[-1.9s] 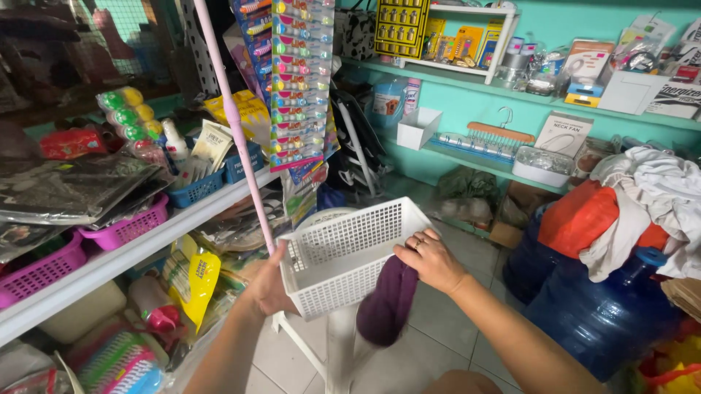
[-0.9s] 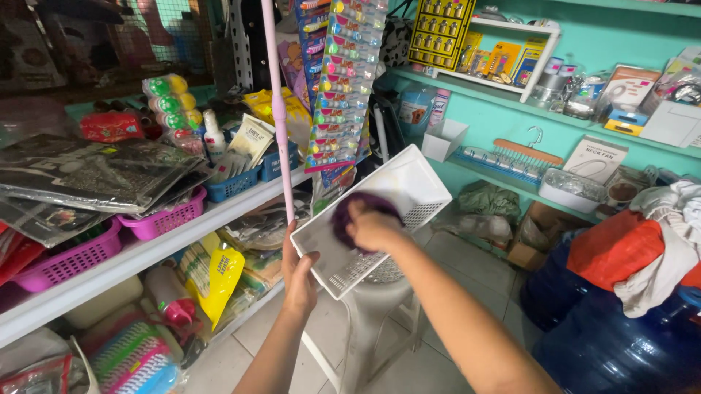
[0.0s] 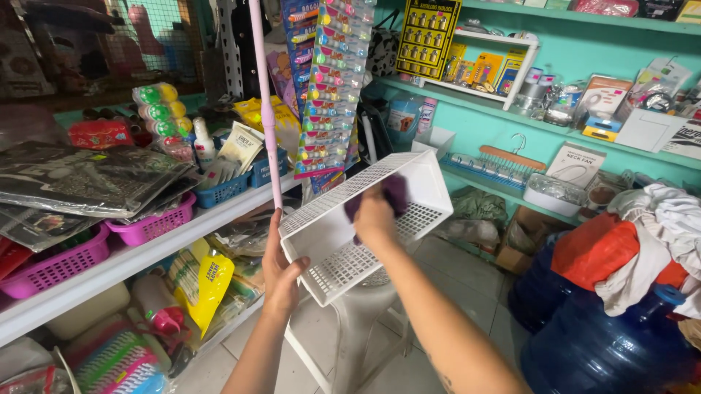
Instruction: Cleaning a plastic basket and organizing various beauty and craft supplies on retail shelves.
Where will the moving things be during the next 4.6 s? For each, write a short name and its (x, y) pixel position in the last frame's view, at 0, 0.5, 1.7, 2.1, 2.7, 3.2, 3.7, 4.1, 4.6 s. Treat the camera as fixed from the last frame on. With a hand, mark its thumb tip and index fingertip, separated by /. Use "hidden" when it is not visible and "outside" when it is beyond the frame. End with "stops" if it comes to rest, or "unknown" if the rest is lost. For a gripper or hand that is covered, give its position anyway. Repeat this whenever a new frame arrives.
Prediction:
white perforated plastic basket: (361, 228) (355, 235) (335, 212) (369, 211) (363, 229) (366, 230) (379, 244) (371, 255) (363, 281)
purple cleaning cloth: (381, 197) (303, 252) (373, 263) (341, 257) (322, 273) (345, 253) (340, 259) (404, 245) (438, 245)
left hand: (305, 263)/(280, 208) (305, 255)/(277, 209) (294, 250)/(248, 216) (359, 293)/(291, 231) (311, 259)/(278, 223) (315, 261)/(285, 227) (353, 285)/(317, 231) (355, 296)/(312, 235) (308, 271)/(298, 241)
right hand: (360, 206)/(372, 182) (308, 278)/(302, 269) (358, 281)/(365, 266) (346, 234)/(345, 225) (321, 275)/(313, 260) (364, 271)/(348, 259) (347, 266)/(341, 237) (372, 238)/(363, 211) (424, 216)/(405, 212)

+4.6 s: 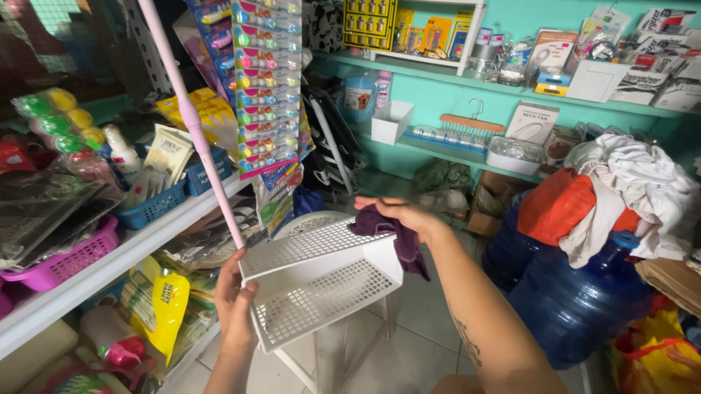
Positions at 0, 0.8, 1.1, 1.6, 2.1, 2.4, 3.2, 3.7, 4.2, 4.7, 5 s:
white perforated plastic basket: (320, 282) (318, 263) (326, 233) (322, 222) (334, 244) (305, 255) (289, 277) (294, 273) (341, 293) (383, 312) (381, 301)
purple cleaning cloth: (394, 232) (410, 224) (397, 209) (360, 256) (379, 268) (375, 282) (364, 289) (366, 291) (405, 294) (434, 296) (432, 296)
left hand: (256, 284)/(243, 251) (228, 269)/(248, 264) (251, 276)/(275, 271) (285, 271)/(284, 271) (341, 288)/(328, 285) (355, 282)/(344, 289) (322, 286)/(332, 312) (301, 292)/(316, 318) (366, 329)/(336, 357) (343, 316)/(333, 310) (385, 344)/(366, 333)
right hand: (376, 203)/(357, 201) (411, 216)/(400, 213) (399, 214)/(401, 203) (332, 287)/(364, 257) (366, 285)/(389, 266) (339, 329)/(348, 306) (352, 353)/(354, 321) (345, 343)/(338, 307) (434, 326)/(416, 291) (454, 290)/(437, 290) (449, 291)/(434, 288)

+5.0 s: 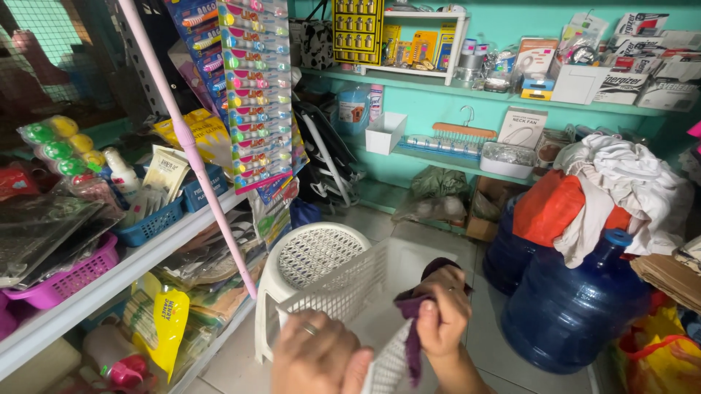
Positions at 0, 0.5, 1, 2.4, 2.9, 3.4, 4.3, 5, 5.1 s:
white perforated plastic basket: (367, 306) (358, 318) (415, 301) (213, 294) (248, 280) (232, 288) (291, 261) (250, 279) (250, 279)
purple cleaning cloth: (421, 301) (480, 257) hidden (333, 268) (333, 268) (333, 268) (368, 244) (283, 273) (256, 274)
left hand: (370, 349)/(353, 339) (321, 390)/outside (361, 391)/(351, 387) (298, 304)/(292, 317) (303, 302)/(297, 317) (305, 299)/(297, 315) (357, 309)/(356, 294) (288, 285)/(267, 247) (259, 279)/(243, 259)
right hand: (432, 294)/(421, 293) (502, 248)/(480, 237) (435, 301)/(417, 292) (333, 239)/(308, 225) unknown

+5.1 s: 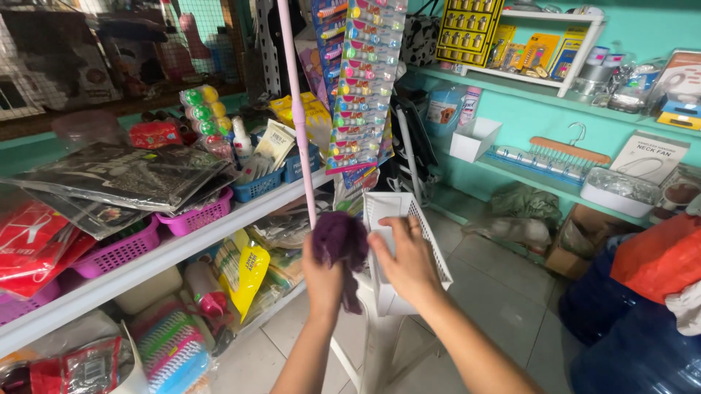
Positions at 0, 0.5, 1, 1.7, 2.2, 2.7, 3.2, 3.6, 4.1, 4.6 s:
white perforated plastic basket: (403, 246) (443, 214) (369, 258) (371, 266) (362, 287) (411, 297) (374, 283) (375, 280) (366, 279) (365, 276)
purple cleaning cloth: (340, 246) (386, 260) hidden hidden hidden hidden hidden hidden hidden hidden
Fishnet stockings packet with model photo: (126, 175) (126, 175) (126, 175) (125, 173) (305, 233) (337, 261) (387, 212) (374, 225) (374, 221) (381, 217)
left hand: (341, 251)/(331, 231) (376, 228)/(345, 228) (295, 251)/(318, 254) (325, 264)/(319, 275) (323, 269)/(321, 265) (324, 270)/(330, 273) (331, 269)/(330, 270) (335, 269)/(323, 272) stops
right hand: (375, 231)/(383, 229) (454, 258)/(448, 249) (448, 271)/(441, 266) (190, 205)/(153, 174) (368, 282)/(332, 245) (358, 269)/(362, 226) (408, 231)/(410, 223) (389, 246)/(404, 235) (385, 248)/(401, 251) (348, 270)/(340, 268)

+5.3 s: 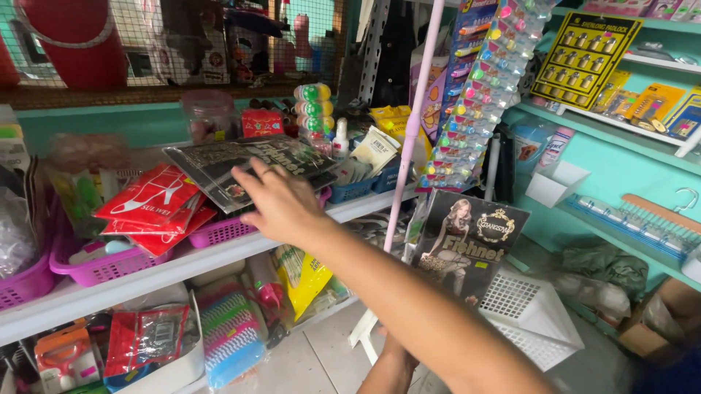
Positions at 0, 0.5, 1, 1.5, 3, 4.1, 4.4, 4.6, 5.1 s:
white perforated plastic basket: (504, 317) (486, 322) (478, 330) (475, 331) (491, 312) (486, 321) (479, 321) stops
Fishnet stockings packet with model photo: (464, 246) (478, 238) (436, 246) (444, 249) (449, 228) hidden hidden hidden (463, 210)
Fishnet stockings packet with model photo: (246, 166) (325, 115) (500, 255) (508, 273) (512, 249) (525, 272) (526, 253) (526, 250) (523, 245)
black stockings in clear wrapper: hidden (275, 170) (275, 170) (275, 170) (269, 165) (463, 253) (453, 259) (451, 262) (450, 275)
left hand: (422, 302)/(396, 302) (423, 292)/(396, 299) (416, 300)/(391, 297) (416, 298)/(394, 293) (416, 279)/(391, 289) (421, 281)/(394, 289) stops
right hand: (241, 223)/(233, 163) (370, 158)/(363, 130) (561, 327)/(514, 299) (472, 330)/(444, 312) (326, 173)/(342, 198) (461, 210)/(456, 199) (451, 218)/(450, 209) (449, 223)/(445, 206) (435, 255)/(420, 250)

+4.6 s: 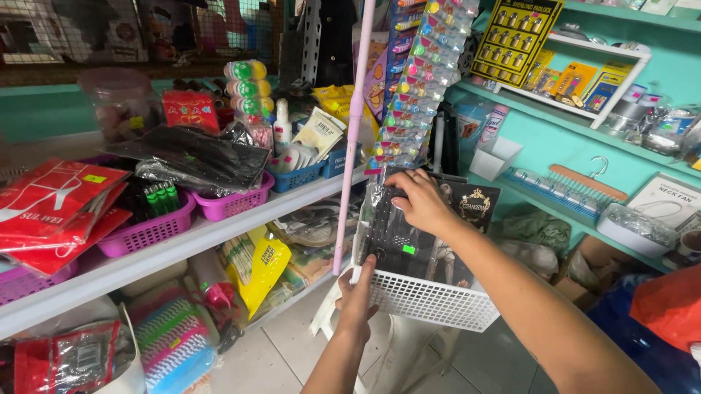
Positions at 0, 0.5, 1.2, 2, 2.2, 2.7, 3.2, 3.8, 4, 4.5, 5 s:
white perforated plastic basket: (427, 290) (424, 292) (428, 290) (429, 292) (424, 291) (447, 290) (404, 284) (429, 290) (427, 293) (411, 292) (419, 297)
Fishnet stockings packet with model photo: hidden (407, 186) (389, 212) (409, 185) (405, 184) (399, 183) hidden hidden hidden hidden hidden
Fishnet stockings packet with model photo: (466, 219) (462, 215) (432, 268) (468, 210) (471, 221) (457, 226) (464, 216) (460, 230) (463, 235) (440, 254) (486, 208)
black stockings in clear wrapper: (396, 239) (397, 251) (451, 210) (405, 236) (401, 233) (406, 225) (416, 211) (403, 241) (405, 242) (397, 236) (396, 241)
black stockings in clear wrapper: (197, 155) (197, 155) (197, 155) (197, 155) (197, 155) (178, 156) (259, 116) (387, 143) (424, 144) (472, 200) (442, 219)
right hand: (394, 200)/(389, 183) (383, 232)/(368, 229) (471, 228)/(481, 222) (424, 236)/(457, 233) (384, 184)/(409, 189) (222, 165)/(254, 174) (322, 115)/(332, 105) (458, 118)/(473, 107) (497, 117)/(511, 101) (479, 253)/(488, 242) (438, 266)/(441, 264)

